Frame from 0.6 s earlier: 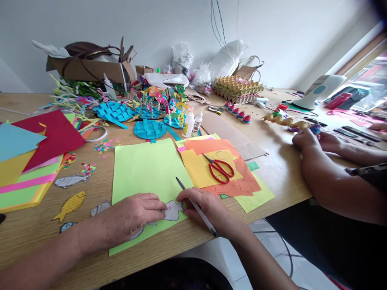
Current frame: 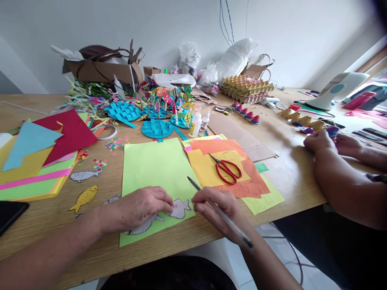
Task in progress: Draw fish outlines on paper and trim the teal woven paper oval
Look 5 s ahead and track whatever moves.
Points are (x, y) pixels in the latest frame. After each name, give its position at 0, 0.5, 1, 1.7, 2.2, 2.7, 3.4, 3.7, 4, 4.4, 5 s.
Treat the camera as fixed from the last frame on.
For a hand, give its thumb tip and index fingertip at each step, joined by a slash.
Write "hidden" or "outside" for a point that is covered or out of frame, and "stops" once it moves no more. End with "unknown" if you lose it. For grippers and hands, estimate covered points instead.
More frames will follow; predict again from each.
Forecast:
clear pen with black ends: (219, 211) (202, 219) (194, 214) (195, 213) (196, 214) (197, 217) (210, 222) (217, 224) (218, 225) (217, 225) (219, 219)
plump white paper fish template: (178, 209) (172, 210) (167, 209) (167, 210) (166, 208) (167, 209) (177, 208) (178, 209) (179, 208) (179, 208) (182, 209)
left hand: (165, 207)/(178, 216) (168, 201)/(175, 209) (167, 201)/(175, 209) (167, 199)/(175, 207) (166, 200)/(174, 208) (167, 204)/(174, 213) (166, 205)/(177, 219) (167, 207)/(175, 220) (165, 210)/(176, 221) (166, 211)/(180, 220) (170, 214)/(179, 221)
right hand: (195, 203)/(192, 207) (181, 216)/(175, 219) (174, 214)/(169, 217) (175, 212)/(169, 215) (175, 215)/(169, 218) (176, 217)/(171, 221) (188, 222)/(184, 226) (194, 224)/(189, 227) (196, 224)/(192, 227) (197, 225)/(192, 228) (199, 220)/(195, 223)

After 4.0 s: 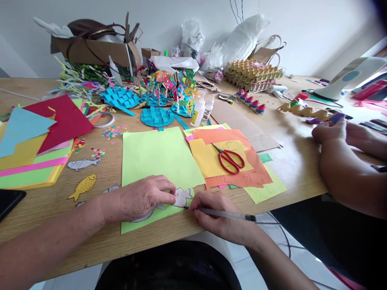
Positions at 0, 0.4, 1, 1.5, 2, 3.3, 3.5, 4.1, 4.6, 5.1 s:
clear pen with black ends: (221, 213) (220, 214) (222, 208) (220, 199) (218, 197) (226, 201) (227, 201) (227, 202) (224, 200) (221, 197)
plump white paper fish template: (181, 197) (181, 197) (184, 198) (185, 197) (186, 197) (187, 197) (187, 197) (188, 196) stops
left hand: (166, 199)/(177, 209) (168, 200)/(182, 208) (172, 202)/(181, 210) (176, 204)/(181, 211) (175, 203)/(185, 211) (176, 202)/(193, 205) stops
right hand: (199, 213)/(194, 215) (199, 214)/(194, 216) (201, 209)/(197, 211) (201, 204)/(195, 205) (200, 201)/(194, 202) (207, 202)/(203, 205) (208, 201)/(203, 204) (208, 202)/(203, 203) (204, 199)/(199, 200) (203, 198)/(198, 199)

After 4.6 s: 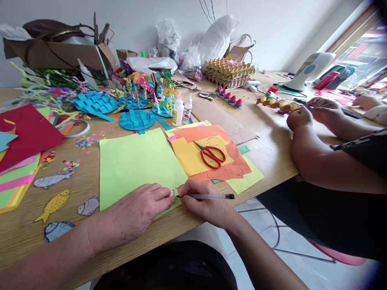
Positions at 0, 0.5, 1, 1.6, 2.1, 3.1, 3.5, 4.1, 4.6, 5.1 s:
clear pen with black ends: (206, 197) (202, 193) (203, 192) (203, 191) (199, 191) (195, 195) (193, 194) (186, 189) (181, 188) (174, 189)
plump white paper fish template: (172, 196) (172, 195) (172, 194) (173, 196) (172, 196) (166, 201) (166, 200) (164, 200) (159, 201) (154, 202)
left hand: (159, 206)/(175, 207) (160, 208)/(177, 206) (159, 208)/(177, 205) (158, 208)/(175, 206) (159, 210)/(177, 205) (152, 210)/(172, 205) (151, 210)/(172, 205) (149, 212)/(173, 204) (146, 209)/(168, 205) (148, 209)/(164, 207)
right hand: (187, 198)/(182, 200) (186, 197)/(180, 199) (185, 193)/(183, 196) (184, 191)/(183, 193) (182, 192)/(179, 195) (178, 196)/(174, 200) (176, 194)/(172, 197) (170, 192)/(167, 195) (165, 195)/(161, 197) (159, 201)/(153, 202)

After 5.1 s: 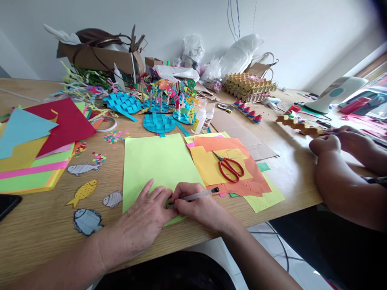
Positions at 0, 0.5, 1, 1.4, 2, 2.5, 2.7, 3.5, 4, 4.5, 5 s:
clear pen with black ends: (195, 196) (190, 195) (211, 209) (210, 214) (223, 219) (199, 215) (199, 213) (198, 214) (223, 209) (223, 223) (206, 215)
plump white paper fish template: (171, 205) (174, 205) (177, 204) (178, 207) (180, 208) (172, 208) (171, 208) (170, 208) (177, 208) (181, 208) (181, 208)
left hand: (165, 211)/(181, 212) (163, 212)/(181, 215) (169, 212)/(188, 208) (167, 194)/(177, 207) (170, 194)/(179, 210) (172, 193)/(175, 205) (171, 193)/(174, 205) (171, 193)/(172, 205) (170, 192)/(176, 203) (172, 204)/(183, 205) (171, 206)/(178, 203)
right hand: (179, 206)/(174, 206) (178, 208)/(172, 209) (191, 196)/(189, 198) (191, 197)/(188, 200) (195, 200)/(193, 204) (178, 208)/(176, 211) (177, 208)/(176, 211) (176, 210)/(175, 213) (190, 202)/(191, 205) (201, 202)/(196, 202) (198, 204)/(185, 199)

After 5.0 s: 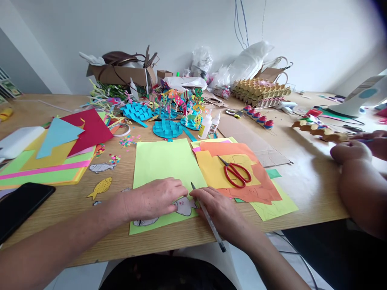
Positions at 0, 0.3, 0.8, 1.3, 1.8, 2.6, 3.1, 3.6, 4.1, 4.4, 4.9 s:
clear pen with black ends: (208, 217) (209, 217) (212, 211) (212, 205) (213, 214) (227, 227) (212, 227) (202, 231) (204, 225) (186, 228) (178, 228)
plump white paper fish template: (184, 207) (184, 207) (186, 203) (158, 186) (71, 198) (67, 205) stops
slender gray paper fish template: (146, 221) (146, 221) (146, 221) (146, 221) (146, 221) (153, 216) stops
left hand: (175, 205)/(182, 203) (180, 216)/(182, 204) (184, 212)/(184, 203) (158, 193)/(166, 183) (72, 200)/(83, 188) (144, 219)/(158, 218) (142, 218)/(158, 214) (143, 218)/(156, 217) stops
right hand: (201, 205)/(189, 199) (198, 203)/(189, 198) (200, 204)/(195, 193) (196, 195)/(195, 184) (199, 199)/(196, 192) (205, 204)/(200, 201) (197, 204)/(189, 201) (186, 209)/(178, 205) (188, 206)/(181, 201) (172, 211)/(164, 207) (167, 211)/(159, 207)

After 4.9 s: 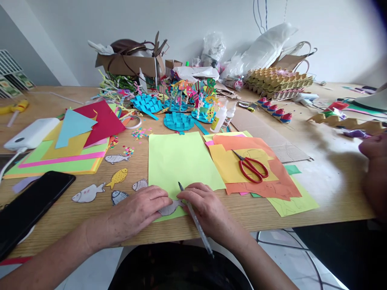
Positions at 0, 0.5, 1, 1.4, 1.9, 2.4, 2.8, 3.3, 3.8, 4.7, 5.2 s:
clear pen with black ends: (196, 219) (196, 220) (196, 220) (195, 219) (195, 219) (211, 224) (186, 226) stops
slender gray paper fish template: (169, 208) (166, 209) (168, 209) (168, 209) (168, 209) (165, 211) (158, 211) stops
left hand: (162, 207)/(172, 208) (161, 201)/(167, 212) (161, 207)/(169, 211) (162, 210)/(172, 209) (162, 208)/(174, 209) (167, 204)/(172, 211) (162, 202)/(157, 213) (162, 201)/(156, 212) (162, 201)/(160, 213) (161, 202)/(156, 212) (162, 202)/(161, 212)
right hand: (184, 203)/(176, 199) (184, 202)/(176, 200) (184, 202)/(176, 199) (183, 204)/(176, 200) (184, 203)/(177, 200) (183, 215)/(177, 215) (164, 216)/(159, 219) (162, 214)/(157, 219) (160, 216)/(157, 221) (161, 215)/(157, 219) (159, 217)/(157, 223)

